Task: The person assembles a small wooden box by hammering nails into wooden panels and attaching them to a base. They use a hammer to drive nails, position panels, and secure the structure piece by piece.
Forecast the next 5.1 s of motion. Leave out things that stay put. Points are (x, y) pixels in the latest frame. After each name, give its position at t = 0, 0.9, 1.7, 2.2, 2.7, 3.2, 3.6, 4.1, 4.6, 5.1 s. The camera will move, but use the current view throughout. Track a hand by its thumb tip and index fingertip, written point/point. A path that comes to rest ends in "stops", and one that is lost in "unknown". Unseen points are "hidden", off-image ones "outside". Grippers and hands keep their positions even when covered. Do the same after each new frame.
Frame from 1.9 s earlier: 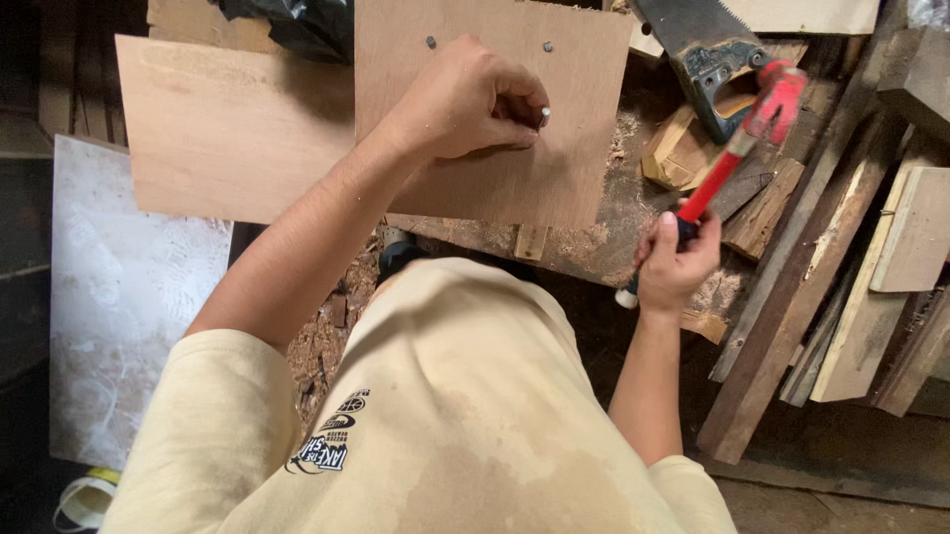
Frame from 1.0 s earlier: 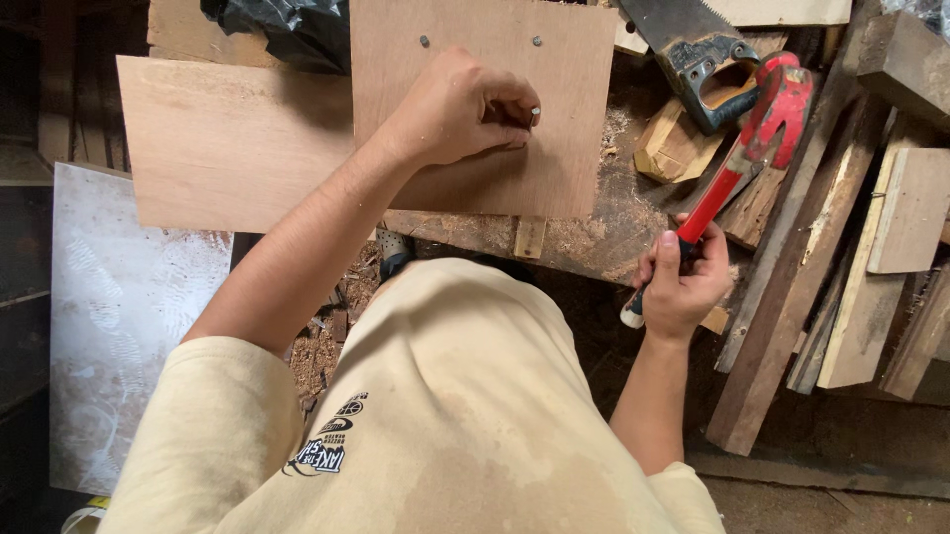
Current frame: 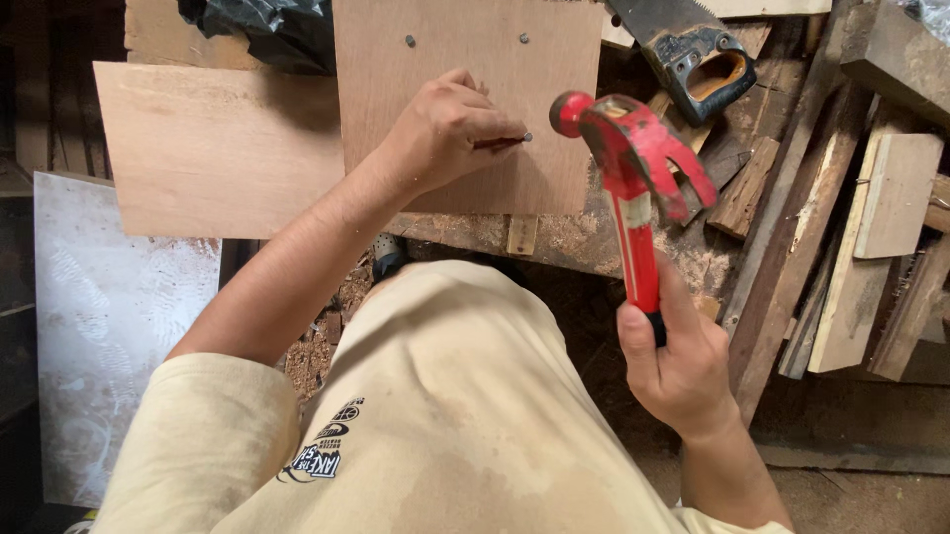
red claw hammer: (635, 234) (609, 232) (608, 218) (665, 231) (635, 251) (702, 299) (656, 276) (735, 304) (665, 350) (632, 251)
small wooden box with plywood base: (466, 104) (466, 104) (466, 104) (466, 104) (468, 141) (466, 146) (469, 150) (468, 147) (466, 135) (466, 145)
metal nail: (524, 138) (520, 140) (514, 135) (525, 177) stops
left hand: (516, 143)/(515, 134) (515, 144)/(514, 137) (510, 139)/(509, 131) (494, 132)/(497, 123) (492, 192)/(519, 97) (515, 213)/(520, 95) (517, 213)/(522, 90) (509, 233)/(520, 88) stops
right hand: (627, 305)/(656, 250) (607, 300)/(631, 250) (603, 293)/(622, 251) (635, 308)/(656, 265) (627, 329)/(639, 281) (644, 396)/(663, 331) (625, 350)/(630, 329) (658, 372)/(660, 343) (598, 398)/(622, 368) (617, 320)/(624, 297)

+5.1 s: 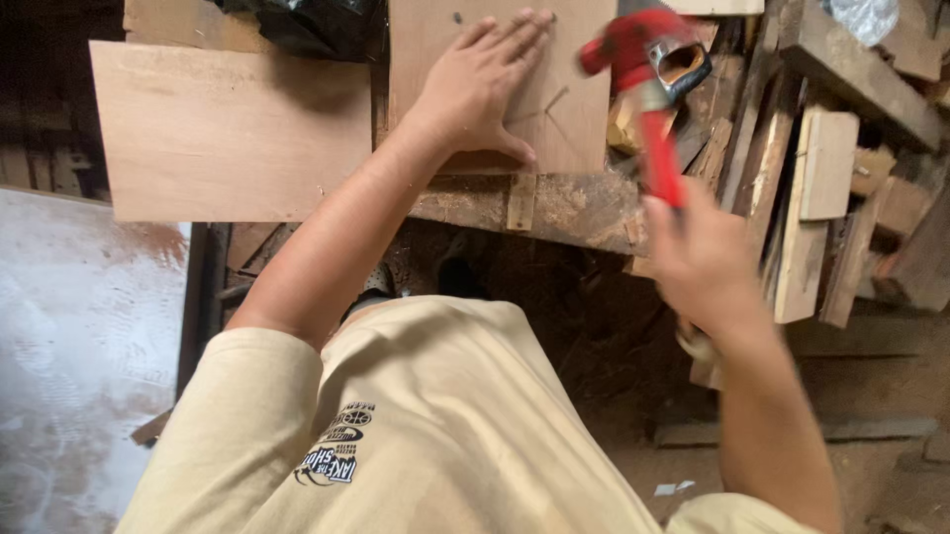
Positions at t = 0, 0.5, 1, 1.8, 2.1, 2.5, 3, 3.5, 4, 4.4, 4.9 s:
red claw hammer: (656, 141) (707, 159) (748, 146) (662, 144) (855, 108) (740, 124) (712, 140) (745, 158) (789, 152) (652, 187) (637, 197)
small wooden box with plywood base: (499, 82) (504, 83) (510, 86) (515, 82) (511, 88) (517, 88) (508, 83) (513, 86) (512, 84) (518, 88) (524, 94)
left hand: (527, 170)/(539, 34) (537, 168)/(544, 32) (545, 164)/(551, 33) (552, 165)/(554, 40) (548, 165)/(554, 39) (545, 166)/(557, 34) (555, 159)/(556, 38) (550, 182)/(552, 41) (544, 187)/(556, 44) (548, 184)/(557, 41) (547, 187)/(563, 47)
right hand: (649, 199)/(647, 192) (701, 221)/(703, 197) (742, 221)/(755, 212) (652, 200)/(666, 208) (783, 161)/(774, 156) (723, 187)/(730, 178) (703, 195)/(693, 197) (716, 232)/(720, 220) (714, 238)/(732, 217) (642, 239)/(659, 222) (626, 251)/(632, 242)

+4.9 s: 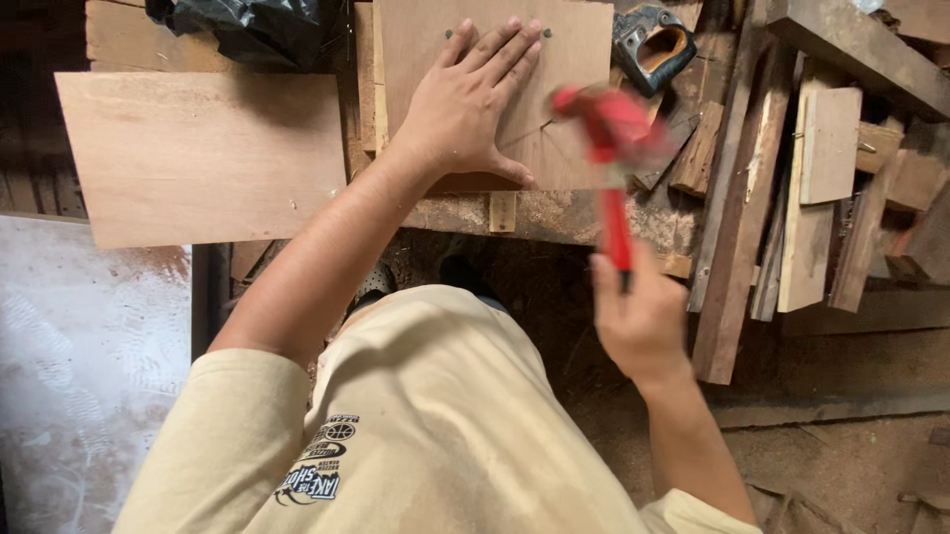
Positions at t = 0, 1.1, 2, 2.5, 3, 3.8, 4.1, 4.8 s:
red claw hammer: (613, 200) (693, 194) (599, 199) (626, 204) (702, 173) (695, 194) (647, 178) (604, 148)
small wooden box with plywood base: (496, 95) (502, 101) (514, 110) (518, 107) (515, 93) (524, 49) (520, 64) (484, 93)
left hand: (525, 191)/(532, 42) (529, 185)/(543, 44) (542, 188)/(553, 40) (545, 178)/(557, 35) (545, 164)/(554, 23) outside outside (411, 83)/(394, 65)
right hand: (603, 258)/(612, 247) (656, 264)/(660, 262) (589, 227)/(618, 207) (612, 232)/(633, 230) (645, 210)/(654, 213) (662, 215)/(661, 220) (628, 207)/(642, 196) (597, 166)/(607, 152)

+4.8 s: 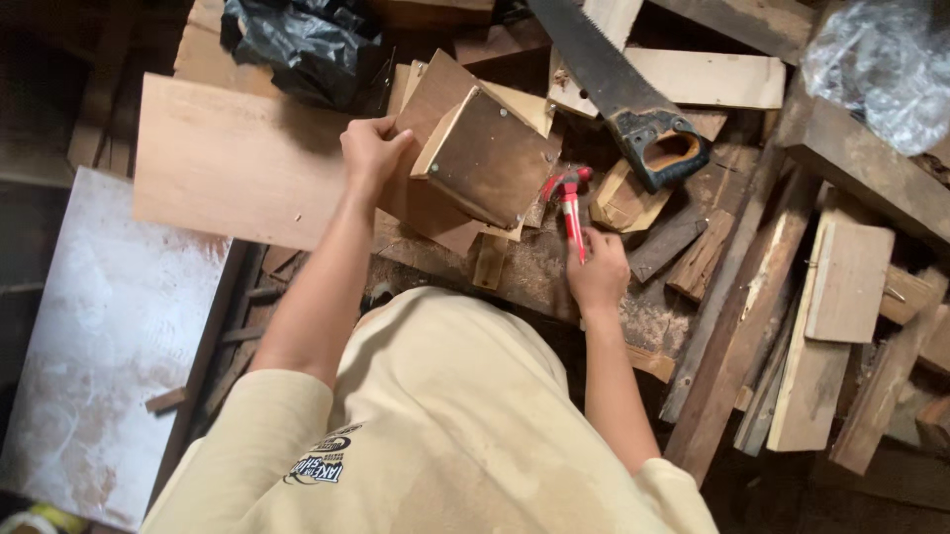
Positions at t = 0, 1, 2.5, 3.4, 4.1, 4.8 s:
small wooden box with plywood base: (475, 154) (485, 160) (460, 167) (490, 171) (506, 141) (424, 103)
left hand: (408, 133)/(398, 116) (411, 192)/(406, 176) (355, 151)/(353, 144) (411, 141)/(408, 140) (417, 146)/(414, 140) (367, 127)/(356, 113)
right hand: (572, 242)/(584, 230) (462, 225)/(504, 199) (533, 234)/(546, 221) (501, 235)/(527, 223) (529, 206)/(548, 191) (514, 215)/(521, 197)

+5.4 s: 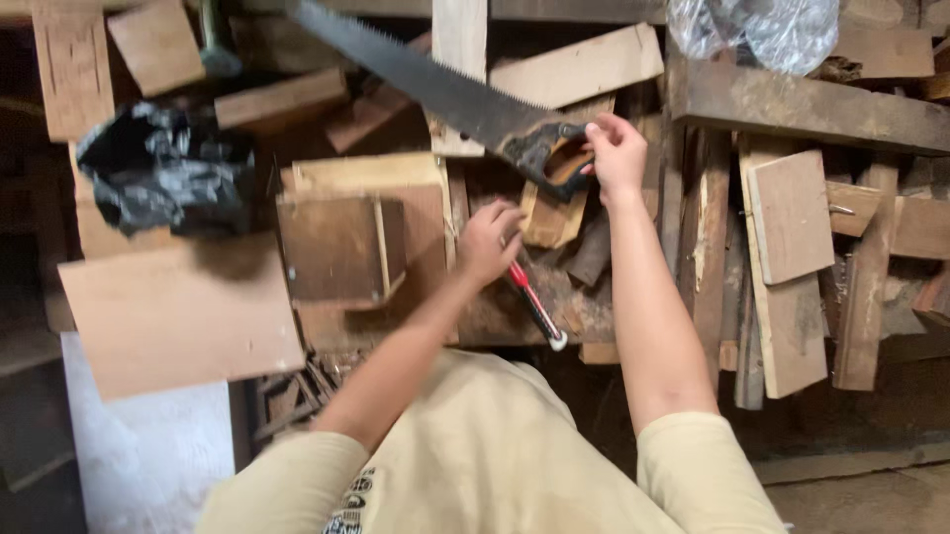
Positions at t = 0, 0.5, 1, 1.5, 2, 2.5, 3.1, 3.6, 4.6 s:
handsaw with black and orange handle: (468, 107) (446, 83) (477, 131) stops
long pale wooden plank: (572, 71) (570, 58) outside (790, 7) (620, 298) (395, 414) (217, 316) (310, 244) (322, 189)
left hand: (520, 233)/(524, 213) (538, 190)/(540, 163) (529, 185)/(527, 147) (505, 185)/(493, 150) (412, 262)/(383, 226) (214, 362)/(176, 320) (126, 206)/(89, 179) unknown
right hand: (589, 124)/(595, 113) (605, 76)/(619, 62) outside outside (737, 217)/(755, 198) (612, 318)/(600, 294) (493, 228)/(494, 217) (502, 204)/(509, 181) (499, 185)/(494, 156)

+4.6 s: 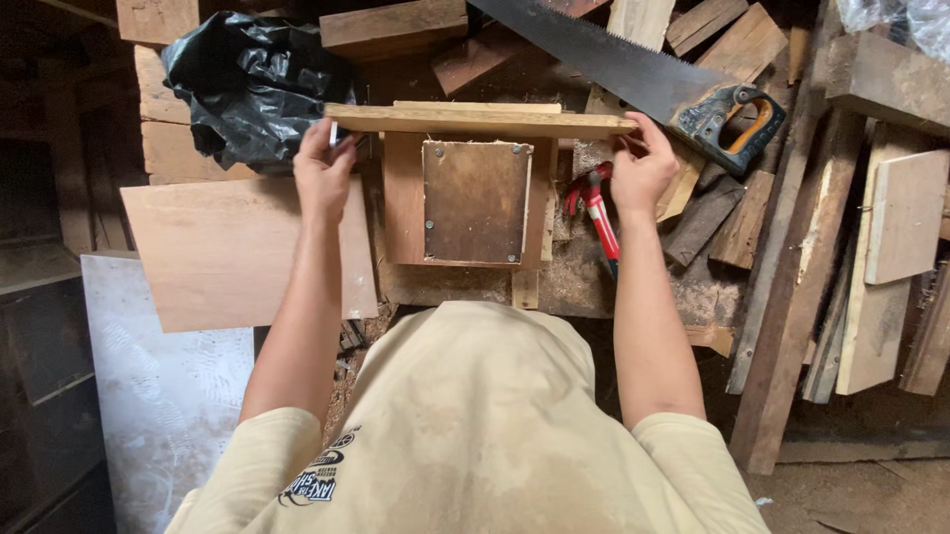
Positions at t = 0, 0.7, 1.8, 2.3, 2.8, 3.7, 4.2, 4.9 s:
small wooden box with plywood base: (472, 199) (472, 199) (472, 199) (472, 199) (460, 196) (457, 234) (456, 220) (466, 214)
long pale wooden plank: (478, 122) (518, 128) (515, 126) (513, 130) (505, 138) (503, 143) (497, 135) (522, 142)
left hand: (352, 147)/(334, 111) (386, 158)/(369, 114) (385, 167)/(362, 112) (384, 153)/(361, 128) (385, 187)/(378, 156) (379, 200)/(378, 173) (382, 198)/(377, 171) (369, 150)/(368, 108)
right hand: (622, 145)/(629, 113) (656, 153)/(659, 123) (638, 160)/(657, 128) (640, 170)/(633, 150) (636, 190)/(630, 166) (609, 183)/(614, 159) (608, 179)/(611, 153) (616, 190)/(626, 173)

